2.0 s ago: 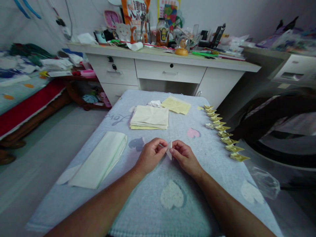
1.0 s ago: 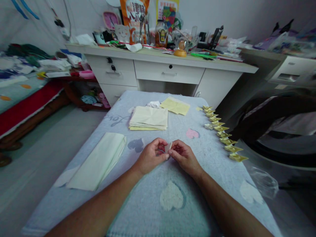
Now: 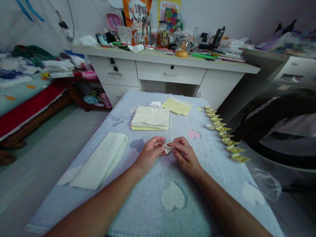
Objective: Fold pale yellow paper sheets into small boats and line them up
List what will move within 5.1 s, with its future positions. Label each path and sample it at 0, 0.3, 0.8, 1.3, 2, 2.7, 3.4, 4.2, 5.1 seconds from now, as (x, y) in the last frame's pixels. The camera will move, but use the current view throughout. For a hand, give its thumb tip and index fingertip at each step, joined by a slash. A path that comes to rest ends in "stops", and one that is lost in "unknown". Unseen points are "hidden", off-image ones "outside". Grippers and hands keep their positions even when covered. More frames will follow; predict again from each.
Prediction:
left hand: (167, 147)/(166, 141) (168, 149)/(165, 141) (170, 154)/(168, 143) (173, 154)/(170, 153) (173, 156)/(169, 151) (166, 151)/(168, 149) (166, 155)/(169, 152) (166, 155)/(168, 157) (165, 154)/(166, 155)
right hand: (174, 151)/(167, 145) (174, 152)/(166, 145) (169, 151)/(171, 152) (171, 151)/(173, 154) (171, 150)/(171, 154) (174, 158)/(173, 152) (172, 156)/(169, 153) (170, 156)/(168, 155) (170, 154)/(168, 156)

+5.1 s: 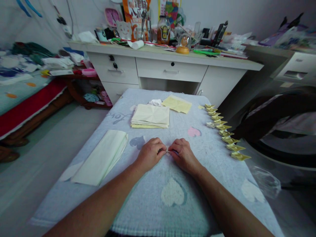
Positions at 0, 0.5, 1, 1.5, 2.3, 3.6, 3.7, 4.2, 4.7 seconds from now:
right hand: (170, 152)/(168, 153) (169, 150)/(169, 152) (168, 152)/(167, 151) (168, 152)/(166, 153) (172, 151)/(172, 150) (169, 148)/(172, 151) (169, 148)/(172, 150) (170, 148)/(171, 145) (170, 149)/(169, 146)

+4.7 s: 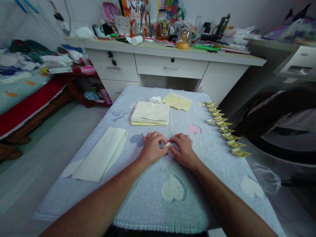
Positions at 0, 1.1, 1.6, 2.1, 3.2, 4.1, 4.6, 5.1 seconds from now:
right hand: (170, 146)/(169, 144) (171, 144)/(171, 145) (172, 144)/(174, 146) (170, 147)/(170, 144) (169, 146)/(170, 150) (171, 145)/(173, 153) (166, 147)/(166, 148) (171, 146)/(171, 146)

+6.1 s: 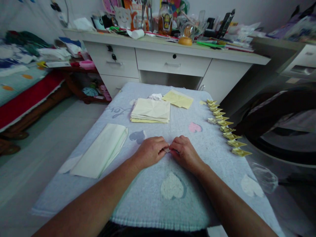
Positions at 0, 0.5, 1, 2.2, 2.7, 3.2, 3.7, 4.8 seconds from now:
small folded pale yellow paper: (168, 149) (169, 149) (169, 148) (168, 145) (168, 146) (167, 147) (168, 145) (168, 143)
left hand: (166, 150)/(166, 152) (167, 149)/(166, 152) (167, 149)/(166, 151) (166, 145)/(163, 149) (166, 146)/(164, 146) (167, 149)/(165, 148) (169, 147)/(170, 148) (171, 148)/(168, 145)
right hand: (172, 151)/(170, 152) (171, 149)/(169, 151) (170, 148)/(170, 150) (171, 144)/(171, 147) (170, 145)/(171, 145) (172, 148)/(171, 148) (172, 148)/(170, 142) (171, 143)/(173, 149)

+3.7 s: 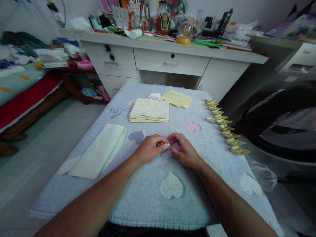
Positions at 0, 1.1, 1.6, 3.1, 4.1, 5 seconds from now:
right hand: (172, 148)/(169, 142) (170, 142)/(172, 148) (172, 141)/(172, 147) (169, 144)/(170, 147) (168, 144)/(170, 149) (168, 145)/(170, 150)

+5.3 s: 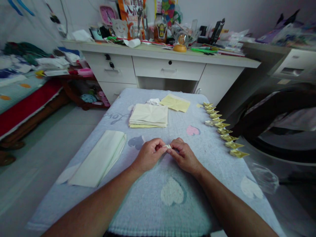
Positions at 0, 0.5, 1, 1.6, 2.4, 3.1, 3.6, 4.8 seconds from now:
left hand: (167, 148)/(164, 151) (167, 148)/(165, 152) (166, 149)/(167, 146) (166, 152)/(167, 146) (158, 148)/(160, 148) (155, 147)/(163, 145) (156, 147)/(163, 147) (167, 150)/(166, 152)
right hand: (166, 149)/(170, 156) (166, 150)/(168, 155) (168, 149)/(165, 148) (169, 148)/(168, 149) (176, 148)/(172, 148) (177, 146)/(172, 147) (169, 150)/(171, 149) (168, 149)/(168, 153)

